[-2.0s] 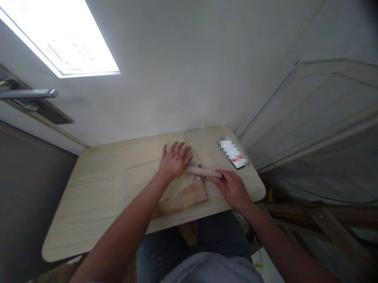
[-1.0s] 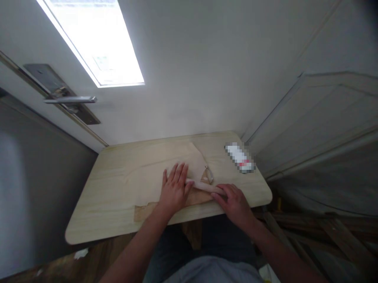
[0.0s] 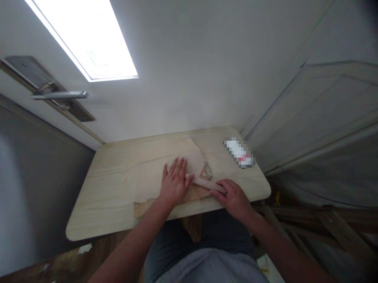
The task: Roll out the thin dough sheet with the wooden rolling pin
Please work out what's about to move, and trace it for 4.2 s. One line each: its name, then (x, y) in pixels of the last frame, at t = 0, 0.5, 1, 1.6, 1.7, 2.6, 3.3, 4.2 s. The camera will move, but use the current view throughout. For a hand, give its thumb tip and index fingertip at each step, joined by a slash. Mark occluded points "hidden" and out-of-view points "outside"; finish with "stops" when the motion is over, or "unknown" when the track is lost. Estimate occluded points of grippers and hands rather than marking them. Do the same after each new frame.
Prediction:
wooden rolling pin: (199, 182) (198, 181) (201, 163) (194, 188) (195, 184) (193, 183) (189, 172) (191, 173)
left hand: (192, 176)/(188, 160) (190, 183)/(183, 165) (197, 149)/(192, 140) (190, 203)/(179, 182) (190, 194)/(180, 175) (192, 194)/(181, 174) (179, 161)/(175, 152) (181, 162)/(179, 153)
right hand: (212, 190)/(216, 188) (212, 188)/(213, 183) (216, 169)/(217, 164) (210, 195)/(211, 188) (211, 190)/(212, 184) (210, 189)/(210, 182) (203, 176)/(204, 168) (206, 176)/(208, 172)

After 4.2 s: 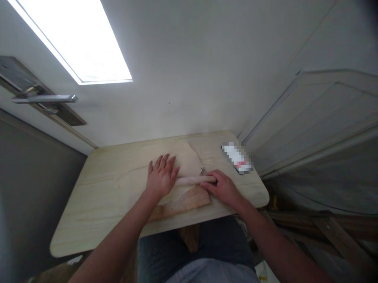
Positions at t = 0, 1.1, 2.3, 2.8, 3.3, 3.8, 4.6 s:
wooden rolling pin: (188, 180) (188, 170) (191, 181) (194, 168) (191, 188) (191, 180) (192, 180)
left hand: (177, 169)/(175, 158) (179, 148)/(175, 143) (181, 172)/(177, 159) (187, 152)/(183, 144) (181, 192)/(175, 174) (183, 177)/(176, 162) (184, 176)/(181, 161)
right hand: (203, 184)/(205, 179) (204, 173)/(206, 169) (207, 186)/(207, 180) (209, 173)/(209, 169) (205, 195)/(204, 184) (211, 184)/(210, 176) (207, 183)/(207, 179)

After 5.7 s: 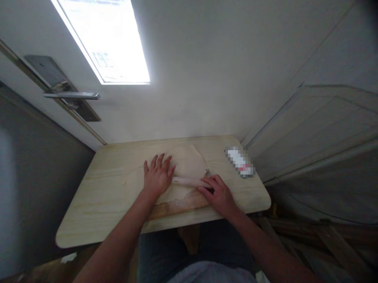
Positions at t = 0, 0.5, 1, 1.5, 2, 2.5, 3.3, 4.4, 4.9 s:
wooden rolling pin: (184, 181) (188, 172) (182, 192) (180, 198) (190, 184) (178, 201) (207, 181) (96, 187) (92, 189)
left hand: (174, 167)/(171, 157) (181, 150)/(178, 142) (167, 181)/(169, 169) (165, 192)/(163, 175) (180, 164)/(180, 155) (165, 196)/(166, 181) (154, 214)/(150, 197) (99, 196)/(94, 191) (96, 200)/(91, 195)
right hand: (201, 188)/(201, 180) (205, 181)/(205, 175) (200, 203)/(203, 197) (200, 209)/(201, 201) (205, 190)/(205, 188) (192, 213)/(194, 207) (217, 196)/(219, 193) (123, 214)/(126, 197) (117, 202)/(119, 194)

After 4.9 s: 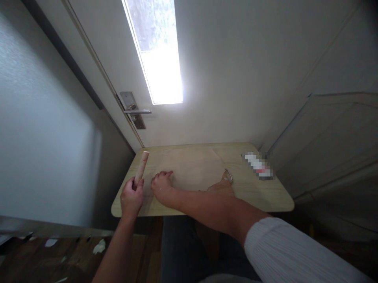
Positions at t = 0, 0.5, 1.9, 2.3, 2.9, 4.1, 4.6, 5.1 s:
wooden rolling pin: (139, 173) (148, 164) (152, 166) (138, 195) (150, 209) (177, 216) (170, 206) (149, 185)
thin dough sheet: (189, 171) (193, 168) (189, 168) (189, 185) (192, 183) (192, 178) (191, 176) (190, 175)
left hand: (142, 180)/(138, 178) (158, 168)/(152, 163) (169, 159)/(163, 162) (150, 185)/(147, 189) (163, 196)/(160, 200) (186, 199)/(184, 205) (180, 196)/(178, 201) (159, 182)/(156, 183)
right hand: (154, 186)/(155, 182) (166, 165)/(167, 165) (165, 139)/(165, 139) (190, 163)/(193, 160) (203, 161)/(203, 159) (189, 154)/(191, 156) (195, 151)/(195, 153) (197, 152)/(197, 153)

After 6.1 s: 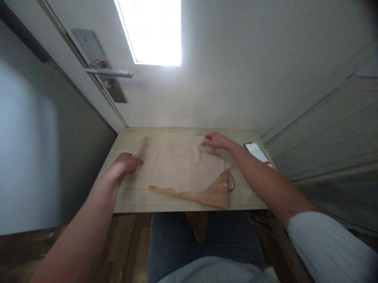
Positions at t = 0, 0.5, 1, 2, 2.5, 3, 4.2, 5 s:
wooden rolling pin: (133, 158) (120, 158) (119, 159) (186, 157) (190, 160) (195, 167) (192, 167) (194, 170)
thin dough sheet: (180, 163) (176, 160) (172, 159) (175, 160) stops
left hand: (143, 163)/(136, 165) (133, 160)/(127, 163) (132, 158)/(125, 162) (182, 150)/(179, 143) (185, 155)/(183, 147) (192, 167)/(188, 157) (187, 161)/(182, 150) (191, 167)/(186, 156)
right hand: (202, 145)/(204, 144) (197, 138)/(196, 138) (195, 134)/(197, 129) (190, 146)/(189, 141) (193, 152)/(193, 144) (199, 162)/(199, 152) (193, 155)/(194, 143) (196, 160)/(198, 148)

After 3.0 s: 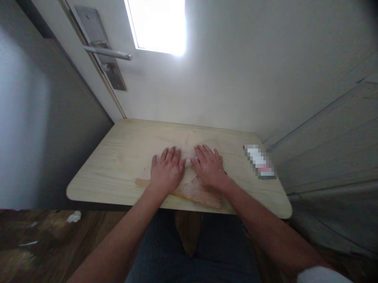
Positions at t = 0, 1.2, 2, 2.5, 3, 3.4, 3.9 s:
wooden rolling pin: (188, 163) (185, 163) (187, 166) (188, 166) (184, 160) (188, 172) (188, 167)
left hand: (184, 162)/(182, 152) (180, 155)/(177, 144) (183, 161)/(180, 151) (184, 164)/(182, 153) (182, 154)/(179, 147) (187, 174)/(185, 159) (186, 166)/(183, 153)
right hand: (193, 158)/(194, 149) (187, 150)/(191, 139) (191, 155)/(194, 144) (191, 158)/(195, 146) (188, 149)/(192, 139) (194, 166)/(197, 154) (193, 160)/(195, 149)

